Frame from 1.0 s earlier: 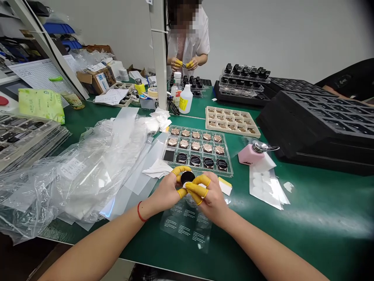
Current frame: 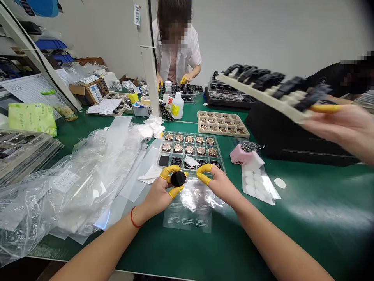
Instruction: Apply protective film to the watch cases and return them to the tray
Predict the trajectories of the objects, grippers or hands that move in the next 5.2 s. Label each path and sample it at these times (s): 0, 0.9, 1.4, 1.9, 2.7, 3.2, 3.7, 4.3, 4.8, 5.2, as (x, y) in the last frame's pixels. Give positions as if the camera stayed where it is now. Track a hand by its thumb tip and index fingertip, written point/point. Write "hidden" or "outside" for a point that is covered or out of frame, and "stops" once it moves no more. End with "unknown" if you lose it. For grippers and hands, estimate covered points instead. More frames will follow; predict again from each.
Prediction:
round watch case with black face: (178, 179) (185, 186) (184, 187) (184, 187) (184, 184) (186, 186) (184, 189) (183, 184) (184, 186) (169, 152)
clear sheet of printed protective films: (189, 205) (193, 215) (192, 216) (192, 216) (185, 225) stops
white scraper card with yellow edge: hidden hidden hidden hidden (215, 187) (208, 180) (183, 185) (185, 192) (209, 187) hidden
left hand: (183, 186)/(180, 171) (189, 196)/(189, 177) (189, 196)/(191, 179) (191, 196)/(190, 179) (190, 195)/(188, 178) (192, 197)/(189, 179) (192, 196)/(190, 180) (189, 195)/(188, 178) (191, 199)/(189, 178) (186, 189)/(188, 186)
right hand: (199, 175)/(197, 175) (192, 183)/(190, 182) (193, 183)/(190, 183) (192, 182)/(191, 183) (214, 186)/(214, 181) (214, 182)/(212, 179) (194, 186)/(191, 187) (201, 191)/(191, 192) (211, 181)/(207, 178) (171, 155)/(170, 151)

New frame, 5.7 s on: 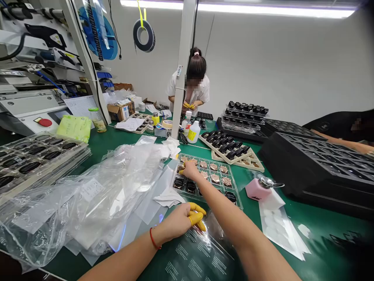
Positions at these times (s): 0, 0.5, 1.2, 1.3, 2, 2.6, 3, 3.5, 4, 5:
round watch case with black face: (181, 168) (203, 212) (203, 214) (202, 214) (199, 205) (196, 201) (201, 206) (203, 210) stops
clear sheet of printed protective films: (199, 255) (199, 255) (199, 255) (199, 255) (199, 255) (205, 237) (210, 238) (208, 256) (207, 256) (203, 262)
small white wiping cloth: (208, 189) (208, 189) (208, 189) (208, 188) (202, 209) (206, 198) stops
left hand: (207, 214)/(206, 215) (213, 224)/(210, 200) (210, 228)/(207, 207) (209, 225)/(205, 206) (204, 217)/(202, 198) (200, 209)/(197, 193) (205, 215)/(204, 197) (208, 222)/(208, 202) stops
right hand: (181, 172)/(183, 169) (211, 209)/(205, 208) (215, 195)/(213, 191) (210, 190)/(209, 188) (204, 211)/(199, 210) (212, 200)/(209, 198) (216, 198)/(214, 200) (210, 206)/(211, 210) (210, 207)/(209, 210) (215, 207)/(213, 203)

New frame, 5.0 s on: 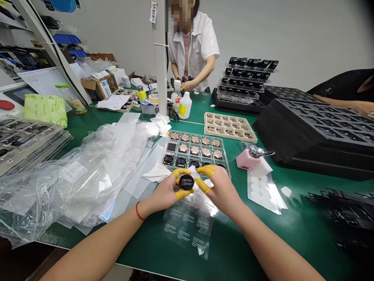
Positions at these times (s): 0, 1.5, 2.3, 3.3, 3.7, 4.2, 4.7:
round watch case with black face: (186, 182) (186, 183) (186, 151) (172, 147) stops
round watch case with black face: (183, 148) (183, 148) (183, 148) (182, 171) (188, 185) (187, 187) (184, 184)
small white wiping cloth: (193, 171) (193, 171) (193, 171) (193, 171) (193, 171) (192, 172) (182, 191)
white scraper card with yellow edge: hidden (186, 195) (212, 186) stops
left hand: (192, 192)/(191, 175) (191, 196)/(192, 178) (187, 188)/(187, 173) (185, 178)/(185, 168) (194, 198)/(195, 174) (192, 201)/(192, 182) (192, 195)/(193, 178)
right hand: (200, 179)/(198, 176) (193, 197)/(183, 196) (183, 151)/(185, 145) (188, 171)/(186, 172) (193, 185)/(191, 184) (198, 176)/(197, 173) (187, 189)/(181, 189)

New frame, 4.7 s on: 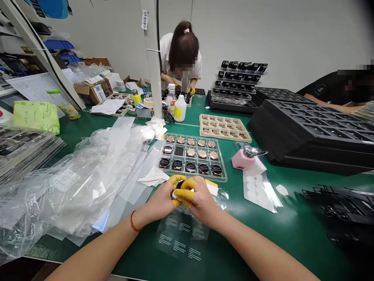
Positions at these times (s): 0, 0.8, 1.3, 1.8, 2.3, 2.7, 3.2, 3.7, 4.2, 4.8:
round watch case with black face: (181, 187) (172, 173) (172, 173) (181, 182) (184, 187) (184, 188) (184, 188) (184, 187) (185, 188) (185, 192)
clear sheet of printed protective films: (185, 230) (188, 205) (191, 201) (191, 207) (188, 215) (189, 216) (188, 217) (188, 217) (183, 225) (183, 225)
small white wiping cloth: (177, 194) (191, 185) stops
white scraper card with yellow edge: (212, 188) (212, 188) hidden hidden hidden hidden hidden hidden (210, 188) (187, 190)
left hand: (188, 198)/(189, 181) (181, 178)/(174, 166) (179, 182)/(173, 165) (186, 191)/(183, 174) (189, 197)/(189, 179) (190, 198)/(190, 179) (189, 198)/(190, 180) (190, 198)/(189, 180) (191, 199)/(189, 181) (192, 202)/(193, 187)
right hand: (183, 192)/(177, 193) (197, 184)/(194, 172) (202, 177)/(199, 167) (200, 178)/(199, 179) (190, 183)/(190, 185) (190, 184)/(190, 186) (191, 185)/(189, 186) (193, 184)/(191, 181) (216, 193)/(213, 184) (193, 194)/(188, 192)

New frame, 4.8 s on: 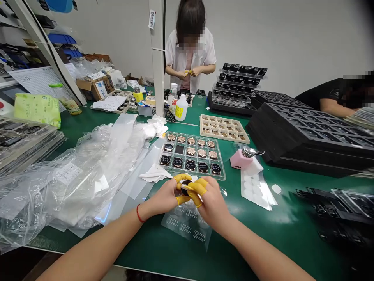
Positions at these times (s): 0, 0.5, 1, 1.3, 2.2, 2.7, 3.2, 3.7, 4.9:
round watch case with black face: (186, 187) (186, 185) (183, 183) (184, 184) (183, 182) (183, 181) (185, 184) (188, 188) (180, 149)
white scraper card with yellow edge: (188, 186) (191, 183) (188, 192) (198, 182) (202, 180) (202, 179) (185, 189) (193, 179) (201, 188)
left hand: (193, 197)/(194, 183) (193, 195)/(192, 180) (190, 193)/(189, 176) (192, 194)/(190, 178) (191, 194)/(189, 177) (189, 192)/(187, 175) (189, 192)/(190, 176) (193, 197)/(196, 184) (186, 186)/(184, 172)
right hand: (194, 189)/(189, 187) (200, 184)/(190, 184) (198, 192)/(189, 191) (204, 185)/(196, 181) (206, 182)/(200, 180) (203, 177)/(199, 175) (192, 191)/(188, 190) (198, 184)/(190, 181) (188, 148)/(189, 148)

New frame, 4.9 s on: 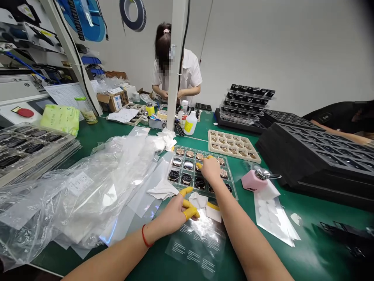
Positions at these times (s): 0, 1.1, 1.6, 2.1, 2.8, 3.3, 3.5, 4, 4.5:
round watch case with black face: (199, 166) (202, 218) (195, 214) (199, 209) (194, 199) (197, 204) (200, 208) stops
clear sheet of printed protective films: (198, 242) (198, 242) (198, 242) (198, 242) (206, 224) (208, 230) (209, 234) stops
small white wiping cloth: (198, 200) (198, 200) (197, 198) (200, 198) (201, 189) stops
left hand: (198, 208)/(195, 191) (207, 234)/(212, 215) (197, 227)/(202, 209) (202, 220)/(204, 202) (198, 208)/(196, 191) (200, 214)/(200, 195) (204, 219)/(204, 199) stops
right hand: (197, 164)/(198, 164) (208, 215)/(207, 216) (202, 198)/(200, 199) (200, 208)/(196, 207) (210, 194)/(207, 191) (211, 198)/(210, 200) (205, 203)/(205, 206) stops

